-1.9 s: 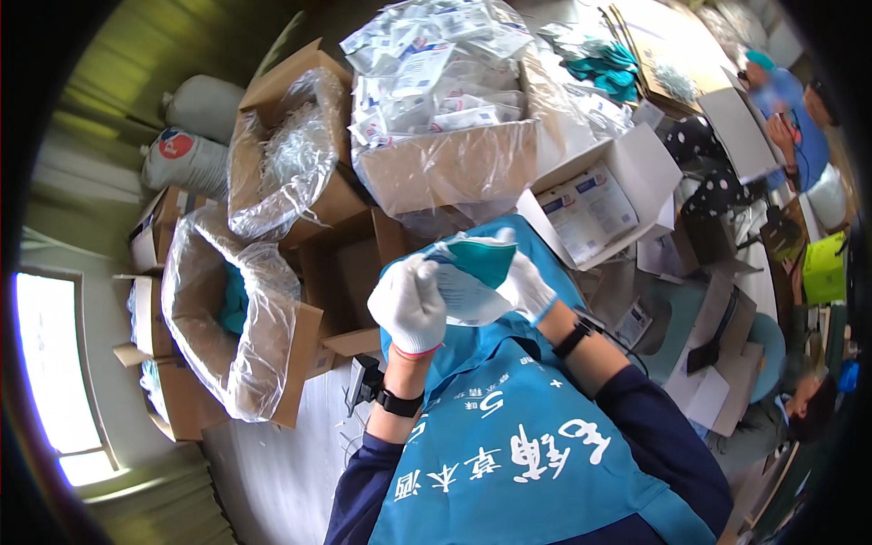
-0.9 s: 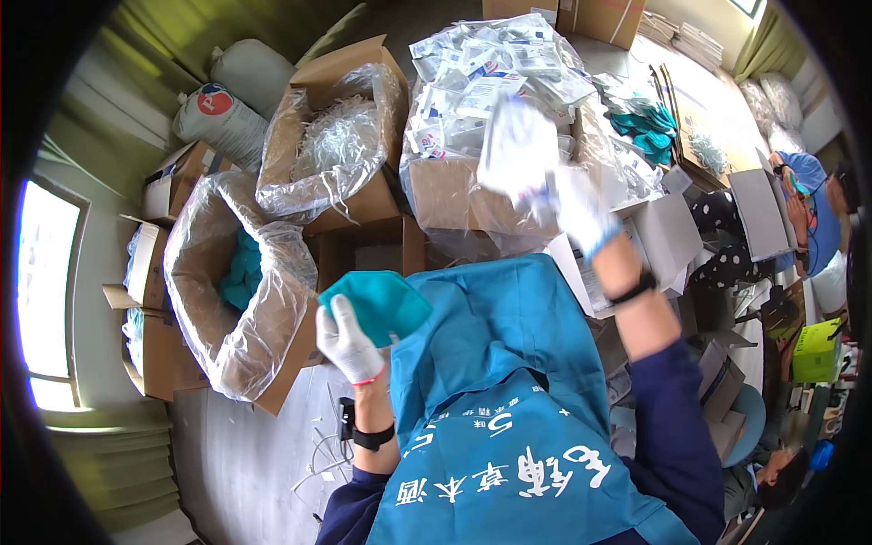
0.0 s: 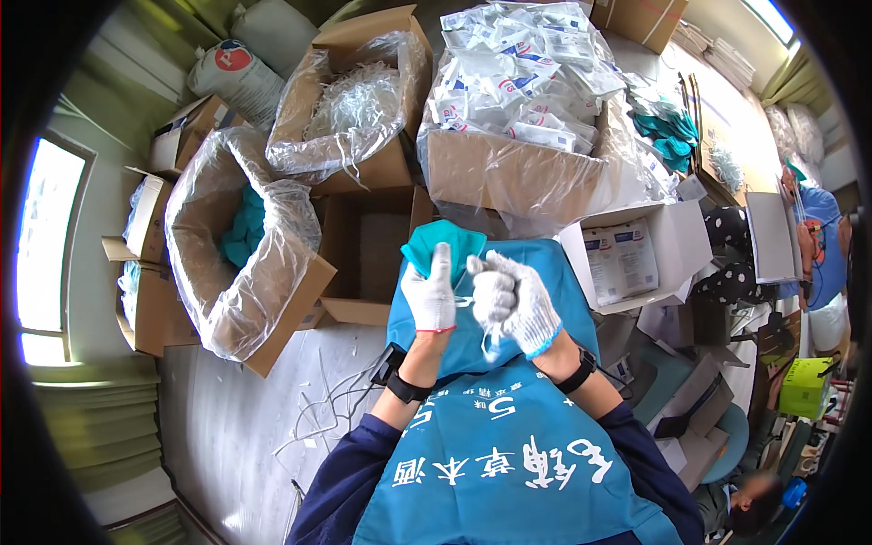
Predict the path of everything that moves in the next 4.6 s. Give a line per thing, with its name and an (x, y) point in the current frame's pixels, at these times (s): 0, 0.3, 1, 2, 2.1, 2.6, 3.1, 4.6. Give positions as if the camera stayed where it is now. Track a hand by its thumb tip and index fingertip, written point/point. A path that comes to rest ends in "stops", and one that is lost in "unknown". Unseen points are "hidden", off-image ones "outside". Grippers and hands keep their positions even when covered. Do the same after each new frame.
teal folded face mask: (443, 248) (472, 274) (481, 245) (470, 291) (488, 328) (230, 237) hidden hidden
white elastic mask straps: (473, 302) (474, 306) (478, 316) (499, 270) (500, 267) (502, 295) (517, 287) (554, 339)
left hand: (443, 246)/(448, 243) (492, 282)/(493, 294) (428, 267)/(458, 273) (489, 299)/(489, 302) (499, 336)/(498, 337) (240, 263)/(249, 254) (513, 287)/(512, 287) (554, 302)/(564, 317)
right hand: (492, 253)/(482, 265) (517, 216)/(510, 215) (502, 260)/(506, 264) (495, 244)/(498, 244) (514, 235)/(515, 236) (529, 241)/(515, 253) (551, 230)/(531, 237) (591, 237)/(603, 274)

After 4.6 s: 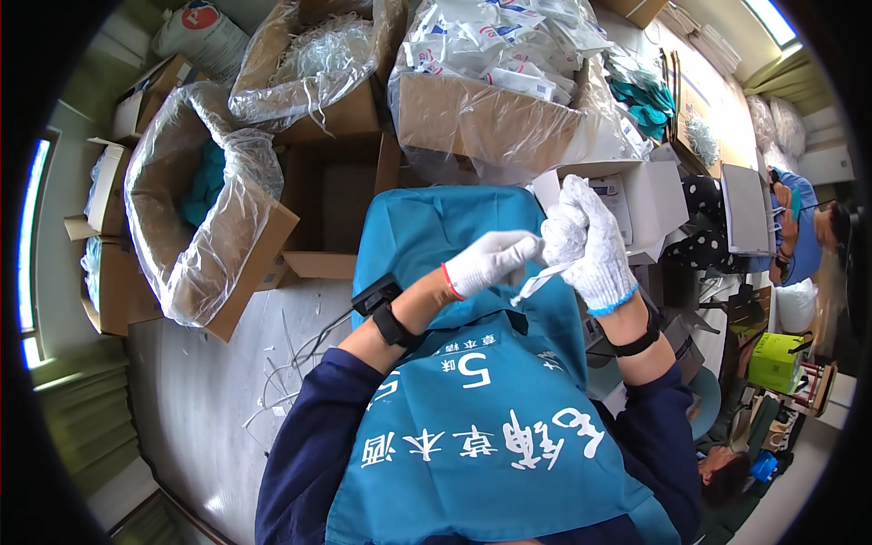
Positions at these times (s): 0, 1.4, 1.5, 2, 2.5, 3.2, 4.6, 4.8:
white elastic mask straps: (537, 281) (543, 236) (538, 236) (442, 231) (240, 37) hidden hidden hidden
white plastic mask packet: hidden hidden hidden (613, 203) (613, 203) (614, 206) (501, 291) (502, 260)
left hand: (538, 240)/(545, 260) (338, 189)/(330, 180) (356, 191)/(346, 177) (441, 245)/(450, 242) (269, 96)/(276, 88) (378, 215)/(377, 204) (487, 252)/(478, 254) (487, 243)/(484, 240)
right hand: (576, 176)/(589, 215) (550, 227)/(549, 250) (546, 227)/(543, 248) (502, 247)/(472, 248) (537, 264)/(523, 268) (575, 200)/(584, 200) (502, 241)/(507, 239) (481, 213)/(488, 218)

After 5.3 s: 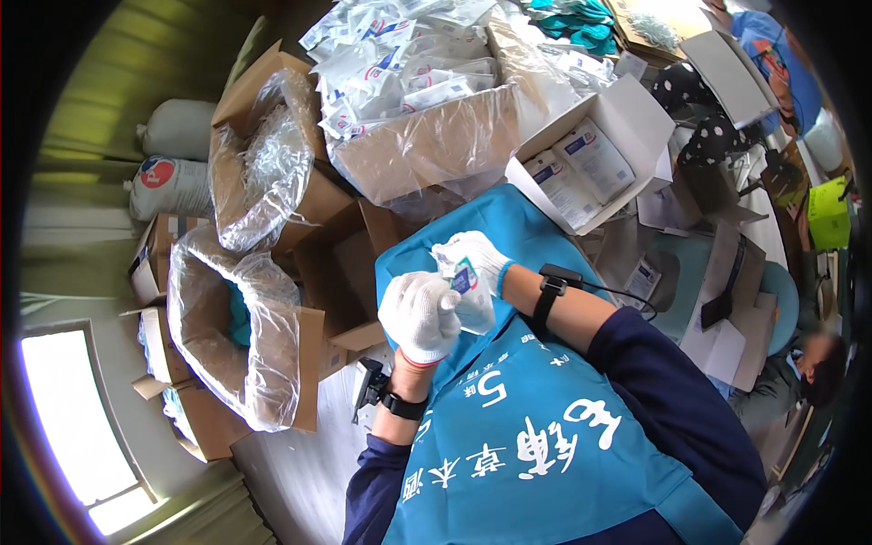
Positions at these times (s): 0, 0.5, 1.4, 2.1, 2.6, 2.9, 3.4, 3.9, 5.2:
white plastic mask packet: (467, 293) (446, 262) (449, 73) (353, 68) (353, 68) (353, 68) (353, 68) (353, 68) hidden
teal folded face mask: hidden (447, 252) (378, 277) (357, 304) (400, 263) (392, 260) (414, 257) (421, 265) (415, 323)
white elastic mask straps: hidden hidden (398, 287) (385, 308) (432, 297) (424, 283) (447, 302) (470, 321) (475, 193)
left hand: (450, 287)/(447, 289) (392, 263)/(405, 264) (368, 295)/(358, 283) (347, 317)/(353, 331) (365, 280)/(349, 280) (371, 269)/(373, 256) (438, 257)/(445, 267) (410, 263)/(427, 280) (415, 320)/(417, 318)
right hand: (435, 247)/(439, 259) (486, 288)/(471, 271) (488, 85)/(495, 91) (498, 79)/(498, 50) (419, 257)/(410, 247) (415, 254)/(402, 251) (430, 187)/(430, 190) (427, 250)/(416, 250) (470, 166)/(463, 178)

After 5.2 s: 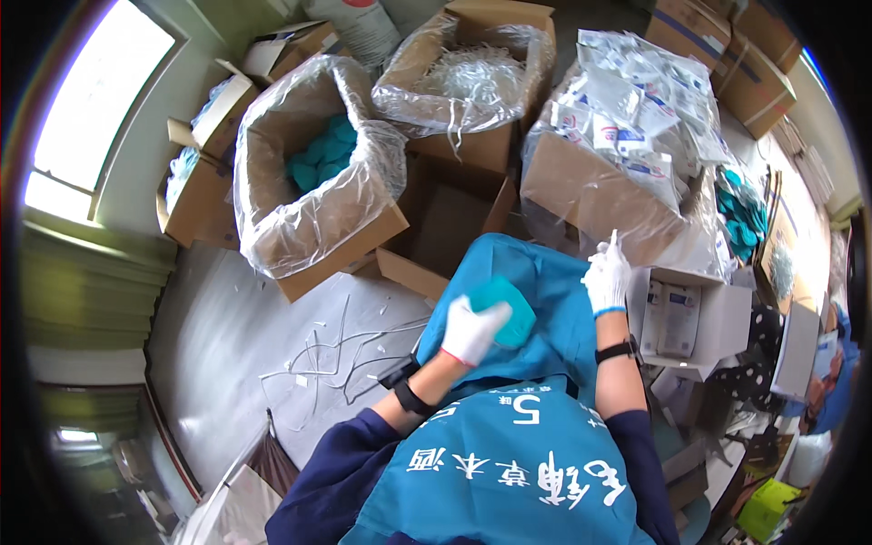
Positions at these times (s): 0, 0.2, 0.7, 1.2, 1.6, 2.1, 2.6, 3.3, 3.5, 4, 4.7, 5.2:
teal folded face mask: (504, 309) (394, 207) hidden hidden hidden hidden hidden hidden hidden hidden hidden hidden
white elastic mask straps: (599, 262) (562, 300) (581, 290) (584, 301) (586, 305) (574, 315) (560, 351) (525, 427) (522, 429) (576, 371) (561, 303) (491, 48)
left hand: (508, 308)/(509, 308) (387, 208)/(382, 199) (497, 263)/(506, 234) (565, 292)/(567, 301) (571, 312)/(581, 316) (540, 322)/(525, 330) (530, 355)/(544, 352) (500, 420)/(484, 422) (487, 427)/(475, 425) (422, 212)/(427, 218) (544, 303)/(557, 300) (479, 50)/(438, 16)
right hand: (615, 242)/(602, 244) (589, 280)/(576, 287) (613, 259)/(597, 266) (624, 251)/(611, 256) (635, 260)/(627, 263) (623, 293)/(648, 276) (535, 336)/(538, 353) (540, 443)/(543, 447) (540, 446)/(552, 454) (632, 325)/(620, 356) (591, 297)/(565, 291) (589, 336)/(578, 337)

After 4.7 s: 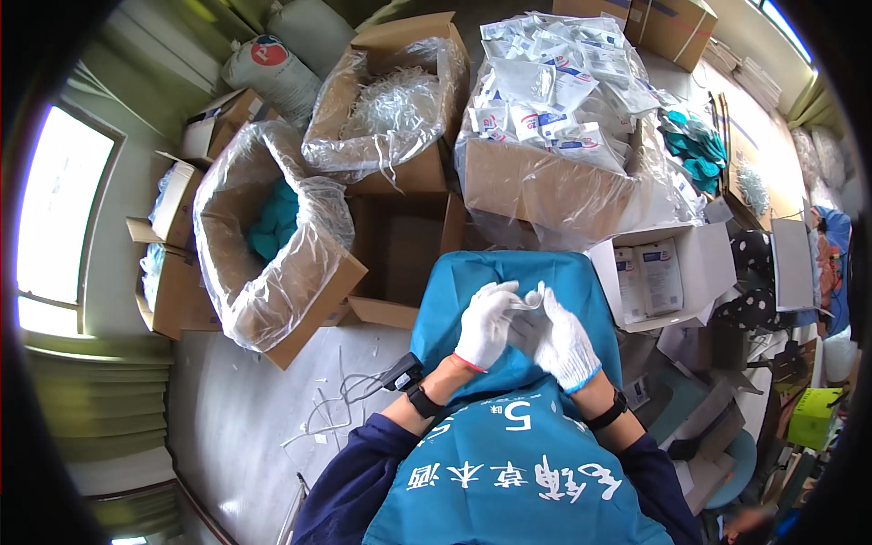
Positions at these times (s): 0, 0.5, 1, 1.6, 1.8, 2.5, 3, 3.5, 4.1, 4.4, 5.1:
white elastic mask straps: (525, 304) (390, 79) hidden hidden hidden hidden hidden hidden hidden hidden hidden
white plastic mask packet: hidden hidden (624, 286) (623, 282) (625, 275) (659, 278) (562, 304) (539, 348) (528, 361) (511, 351) (518, 352)
left hand: (509, 310)/(520, 302) (378, 85)/(332, 64) (453, 283)/(448, 260) (453, 280)/(447, 257) (453, 280)/(446, 258) (470, 286)/(466, 265) (560, 295)/(567, 281) (558, 314)/(553, 314) (549, 330)/(538, 328) (541, 339)/(554, 336) (519, 322)/(513, 315)
right hand: (552, 290)/(525, 291) (565, 325)/(555, 329) (634, 281)/(639, 284) (624, 279)/(630, 279) (629, 279)/(630, 281) (671, 276)/(672, 285) (576, 294)/(576, 285) (572, 307)/(574, 300) (555, 311)/(561, 319) (518, 295)/(524, 305) (548, 283)/(550, 293)

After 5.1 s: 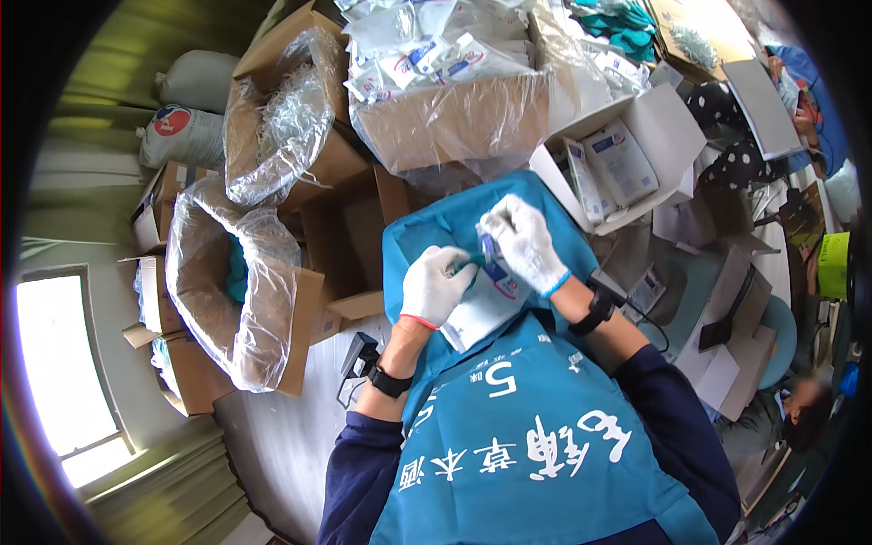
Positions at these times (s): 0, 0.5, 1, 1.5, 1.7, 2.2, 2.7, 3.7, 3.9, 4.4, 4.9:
white plastic mask packet: (484, 300) (495, 223) outside hidden hidden hidden hidden hidden hidden hidden hidden
teal folded face mask: (456, 268) (295, 227) (362, 280) (412, 281) (431, 314) stops
white plastic mask packet: (585, 181) (585, 181) (585, 181) (591, 165) (612, 161) (471, 239) (481, 282) (498, 259) (456, 244) (465, 245) (466, 240)
teal folded face mask: hidden hidden hidden hidden hidden hidden hidden hidden hidden (458, 231) (429, 247)
left hand: (472, 270)/(463, 264) (298, 253)/(305, 249) (395, 279)/(355, 256) (420, 295)/(417, 288) (414, 303)/(393, 282) (459, 230)/(457, 223) (488, 256)/(491, 251) (481, 260)/(487, 258) (408, 232)/(411, 236) (435, 239)/(430, 224) (411, 256)/(411, 240)
right hand: (485, 218)/(493, 227) (507, 184)/(511, 187) outside (600, 182)/(607, 181) (629, 171)/(632, 173) (468, 295)/(468, 286) (491, 243)/(498, 235) (517, 186)/(516, 200) (528, 207)/(495, 204) (514, 244)/(509, 235) (510, 234)/(506, 229)

